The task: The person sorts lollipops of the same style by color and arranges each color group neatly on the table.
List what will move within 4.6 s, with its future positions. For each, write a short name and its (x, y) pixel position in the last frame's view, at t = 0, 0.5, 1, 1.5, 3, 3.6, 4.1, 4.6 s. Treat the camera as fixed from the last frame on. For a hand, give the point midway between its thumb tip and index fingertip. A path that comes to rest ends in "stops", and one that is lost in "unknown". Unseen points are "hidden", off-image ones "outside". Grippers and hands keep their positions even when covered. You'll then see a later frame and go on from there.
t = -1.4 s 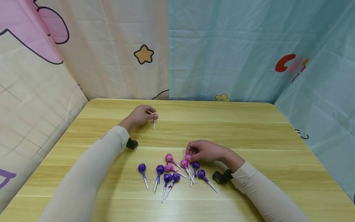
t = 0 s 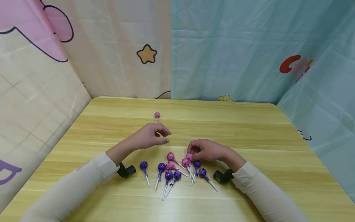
pink lollipop: (190, 160) (190, 160) (190, 160) (190, 160) (190, 152) (188, 136) (176, 122) (168, 118)
left hand: (168, 138) (172, 160) (172, 167) stops
right hand: (188, 158) (188, 158) (188, 158) (187, 158) (187, 150) (186, 133) (174, 119) (166, 116)

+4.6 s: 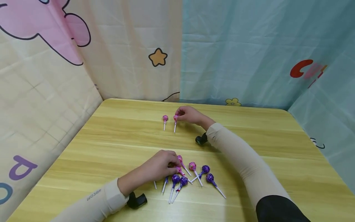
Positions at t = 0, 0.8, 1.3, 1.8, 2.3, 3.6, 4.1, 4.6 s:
right hand: (174, 118) (170, 118) (169, 118) (169, 118) (169, 118) (175, 117) (179, 133) (185, 149)

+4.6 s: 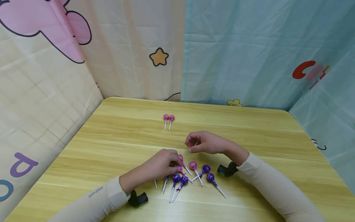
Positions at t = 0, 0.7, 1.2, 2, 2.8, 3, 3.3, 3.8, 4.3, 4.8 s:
pink lollipop: (182, 171) (182, 171) (182, 171) (182, 171) (178, 164) (178, 162) (178, 158) (178, 147) (179, 138) (179, 127)
left hand: (179, 170) (180, 170) (180, 170) (180, 171) (176, 164) (176, 161) (176, 156) (176, 145) (176, 137) (177, 126)
right hand: (186, 149) (191, 164) (191, 166) stops

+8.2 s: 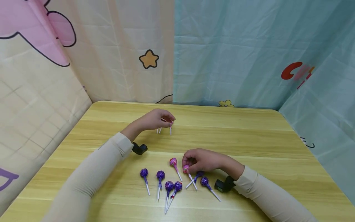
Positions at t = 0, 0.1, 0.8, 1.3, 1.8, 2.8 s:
left hand: (171, 123) (171, 126) (169, 150) (172, 164) (174, 164) (174, 166)

